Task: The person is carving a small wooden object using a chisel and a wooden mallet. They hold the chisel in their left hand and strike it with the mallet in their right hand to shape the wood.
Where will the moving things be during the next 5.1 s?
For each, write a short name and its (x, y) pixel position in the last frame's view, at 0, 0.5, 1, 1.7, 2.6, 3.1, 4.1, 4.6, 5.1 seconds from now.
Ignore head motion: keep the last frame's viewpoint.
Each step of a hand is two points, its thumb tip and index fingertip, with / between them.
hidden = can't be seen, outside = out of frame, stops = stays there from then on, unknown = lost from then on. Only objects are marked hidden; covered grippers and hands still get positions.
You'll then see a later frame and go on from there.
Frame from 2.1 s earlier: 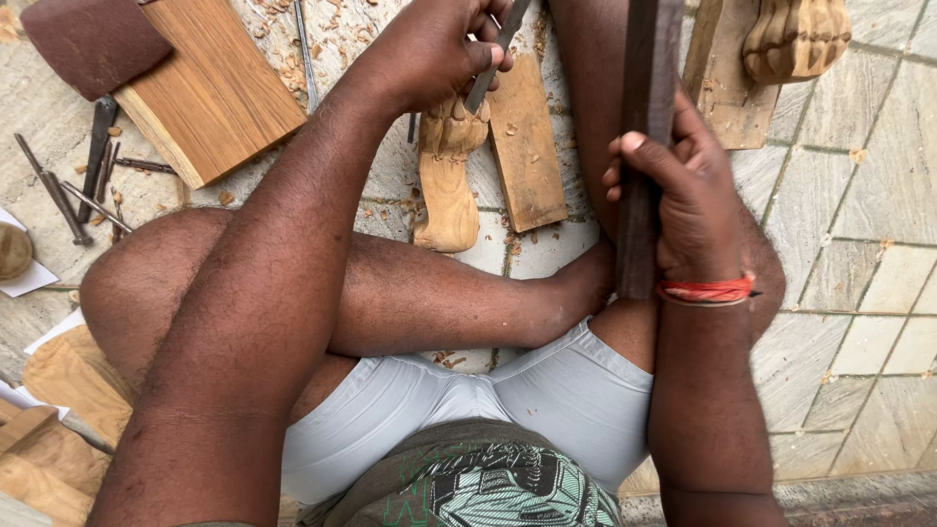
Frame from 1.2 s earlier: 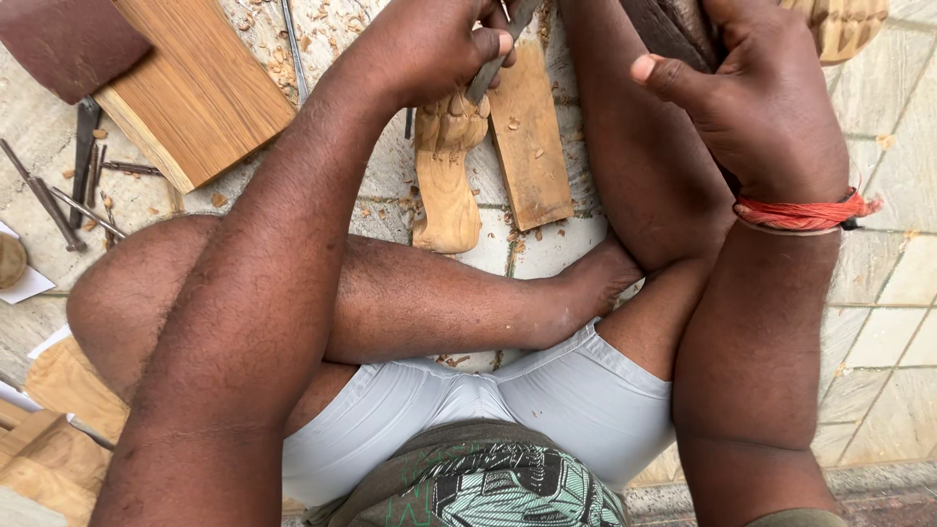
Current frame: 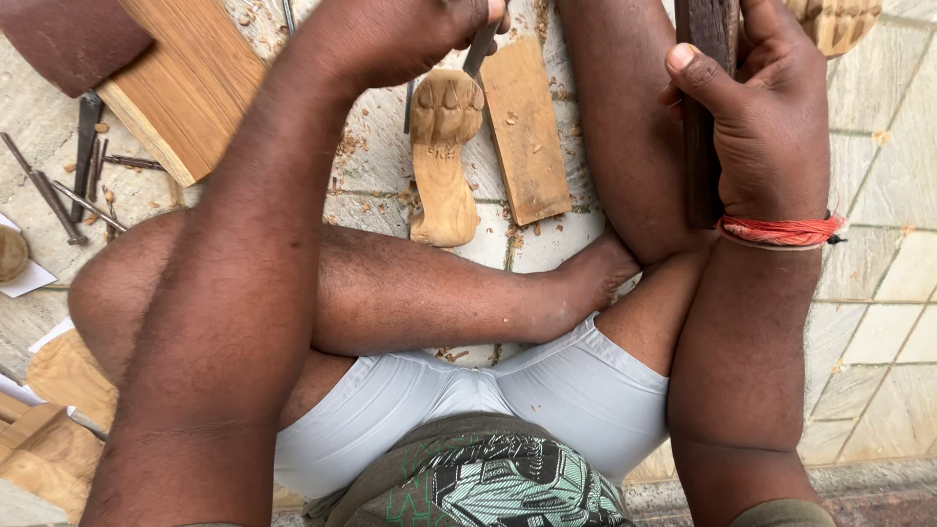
dark wooden mallet bar: (706, 73) (649, 76) (573, 91) (642, 67) (711, 112) (676, 119) (738, 76) (713, 81) (722, 87)
wide flat steel chisel: (483, 41) (351, 56) (385, 105) (437, 132) (407, 31) (450, 26) (482, 55) (489, 43) (389, 68)
left hand: (490, 4)/(482, 14) (373, 49)/(353, 46) (399, 98)/(374, 83) (428, 126)/(448, 115) (435, 41)/(427, 29) (477, 54)/(468, 37) (486, 69)/(479, 50) (488, 84)/(481, 70) (370, 62)/(384, 43)
right hand: (666, 52)/outside (620, 57)/outside (555, 136)/(602, 30) (584, 148)/(693, 61) (707, 90)/(694, 95) (654, 105)/(664, 99) (663, 101)/(693, 71) (674, 128)/(715, 67) (718, 110)/(709, 23)

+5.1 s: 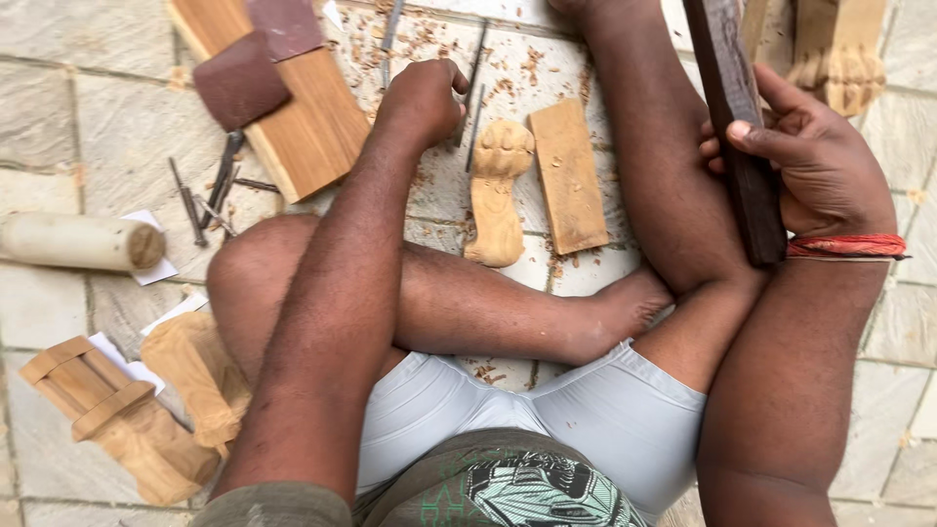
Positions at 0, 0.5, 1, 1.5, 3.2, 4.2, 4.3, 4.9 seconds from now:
dark wooden mallet bar: (735, 110) (709, 109) (690, 102) (690, 114) hidden (585, 256) (579, 254) (543, 227)
wide flat steel chisel: (458, 110) (461, 82) stops
slender silver gouge: (385, 76) (433, 68) (484, 59) (512, 74) (535, 100) (519, 176) stops
left hand: (444, 103)/(456, 89) (391, 114)/(381, 114) (482, 100)/(475, 99) (517, 103)/(529, 79) (534, 112)/(538, 102) (509, 180)/(522, 170) (506, 181)/(520, 172) (507, 173)/(531, 169)
right hand: (730, 126)/(722, 61) (711, 103)/(697, 79) (692, 93)/(701, 59) (687, 95)/(692, 60) (663, 130)/(690, 97) (619, 238)/(629, 209) (604, 242)/(601, 220) (581, 237)/(574, 200)

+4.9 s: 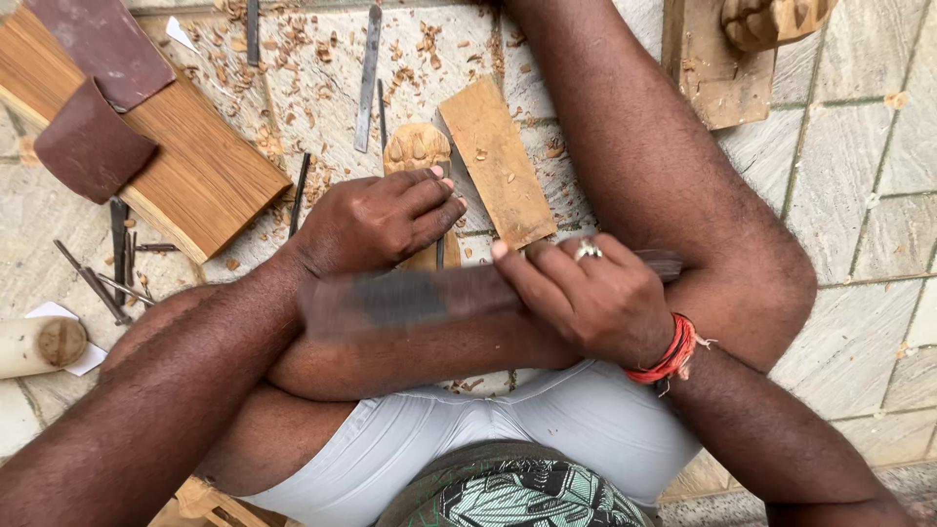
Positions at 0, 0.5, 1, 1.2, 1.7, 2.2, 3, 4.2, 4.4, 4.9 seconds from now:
dark wooden mallet bar: (476, 290) (444, 376) (450, 325) (449, 340) (428, 306) (801, 94) (791, 94) (764, 188) (734, 186) (741, 123)
small carved wooden paw leg: (419, 164) (419, 164) (419, 164) (419, 164) (419, 164) (419, 164) (362, 196) (477, 148) (439, 171) (439, 171)
slender silver gouge: (441, 227) (412, 197) (420, 210) (418, 212) (429, 204) (391, 240) (308, 209) (412, 162) (377, 183) (330, 181)
left hand: (432, 207)/(458, 197) (439, 185)/(446, 178) (427, 194)/(448, 186) (427, 195)/(448, 186) (430, 206)/(445, 186) (376, 218)/(390, 209) (343, 238)/(281, 207) (470, 222)/(434, 191) (379, 180)/(375, 163) (309, 175)/(324, 155)
right hand: (525, 287)/(505, 252) (508, 330)/(491, 295) (507, 314)/(492, 261) (505, 321)/(495, 269) (504, 303)/(496, 240) (750, 149)/(730, 101) (808, 66)/(757, 75) (729, 240)/(689, 179) (728, 254)/(680, 201) (770, 201)/(686, 145)

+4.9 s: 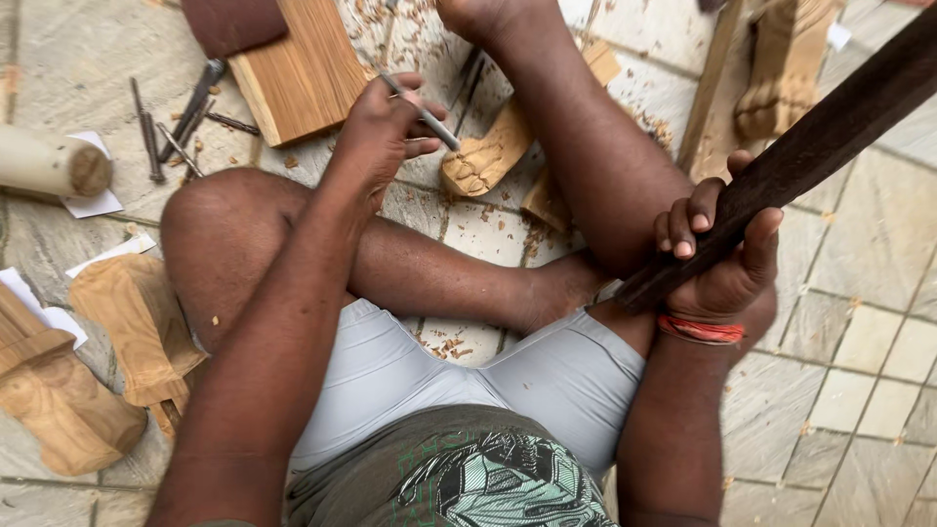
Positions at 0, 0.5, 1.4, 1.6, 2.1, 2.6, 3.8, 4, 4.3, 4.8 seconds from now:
dark wooden mallet bar: (783, 164) (733, 172) (711, 175) (711, 169) (698, 165) (689, 163) (594, 148) (571, 146) (660, 179) (656, 185)
slender silver gouge: (419, 110) (447, 92) (439, 96) (453, 103) (467, 116) (474, 109) (506, 118) (473, 137) (435, 121) (457, 119)
left hand: (409, 93)/(422, 86) (460, 97)/(458, 87) (456, 100)/(454, 80) (472, 94)/(477, 94) (480, 129)/(484, 117) (477, 112)/(488, 93) (483, 137)/(494, 116) (475, 137)/(484, 123) (447, 130)/(446, 131) (470, 126)/(465, 109)
right hand: (789, 220)/(734, 174) (717, 207)/(692, 187) (687, 190)/(676, 161) (686, 191)/(674, 167) (675, 189)/(665, 165) (662, 184)/(657, 157) (560, 218)/(638, 135) (566, 227)/(636, 141) (636, 195)/(697, 129) (646, 182)/(695, 124)

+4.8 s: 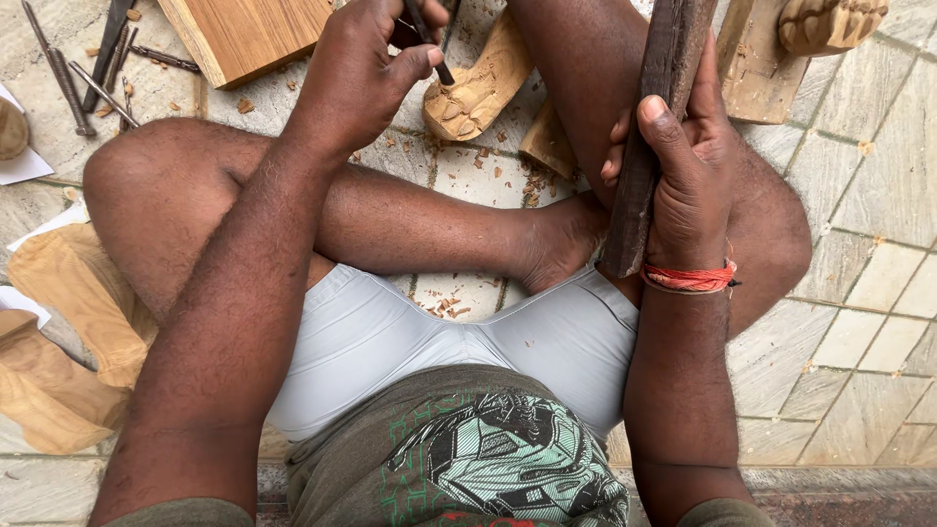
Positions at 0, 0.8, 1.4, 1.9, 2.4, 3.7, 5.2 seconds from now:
dark wooden mallet bar: (659, 110) (694, 90) (661, 89) (654, 78) (504, 35) (909, 213) (841, 227)
small flat wooden block: (549, 142) (549, 142) (549, 142) (549, 142) (549, 142) (543, 156) (515, 153)
slender silver gouge: (427, 38) (364, 18) (401, 32) stops
thin dark chisel: hidden hidden (368, 57) (351, 23) (348, 47) hidden hidden
left hand: (443, 46)/(435, 24) (363, 51)/(359, 34) (333, 100)/(314, 96) (372, 61)/(354, 33) (385, 55)/(371, 50) (525, 152)/(511, 137) (527, 158)/(505, 159)
right hand: (648, 104)/(707, 34) (679, 118)/(686, 55) (643, 125)/(668, 40) (628, 120)/(663, 32) (492, 126)/outside (817, 294)/(895, 221) (774, 302)/(840, 227)

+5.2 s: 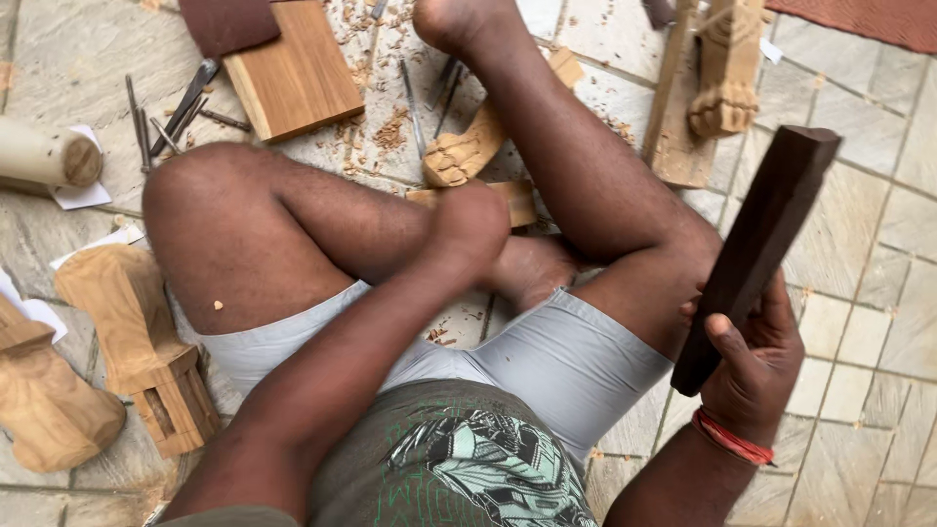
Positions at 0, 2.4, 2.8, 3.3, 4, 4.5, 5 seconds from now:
dark wooden mallet bar: (754, 252) (489, 94) (479, 105) (473, 122) (504, 122) (660, 148) (650, 142)
small flat wooden block: (490, 202) (463, 206) stops
thin dark chisel: hidden (414, 126) (417, 126) (421, 120) (443, 106) (357, 88) (365, 67)
left hand: (501, 207)/(482, 209) (410, 124)/(406, 112) (411, 125)/(410, 111) (410, 131)/(407, 108) (414, 130)/(421, 119) (361, 109)/(356, 85) (356, 110)/(342, 86)
right hand: (712, 315)/(756, 254) (505, 103)/(502, 91) (504, 138)/(495, 102) (508, 164)/(511, 84) (506, 193)/(545, 131) (658, 168)/(649, 152) (647, 169)/(638, 140)

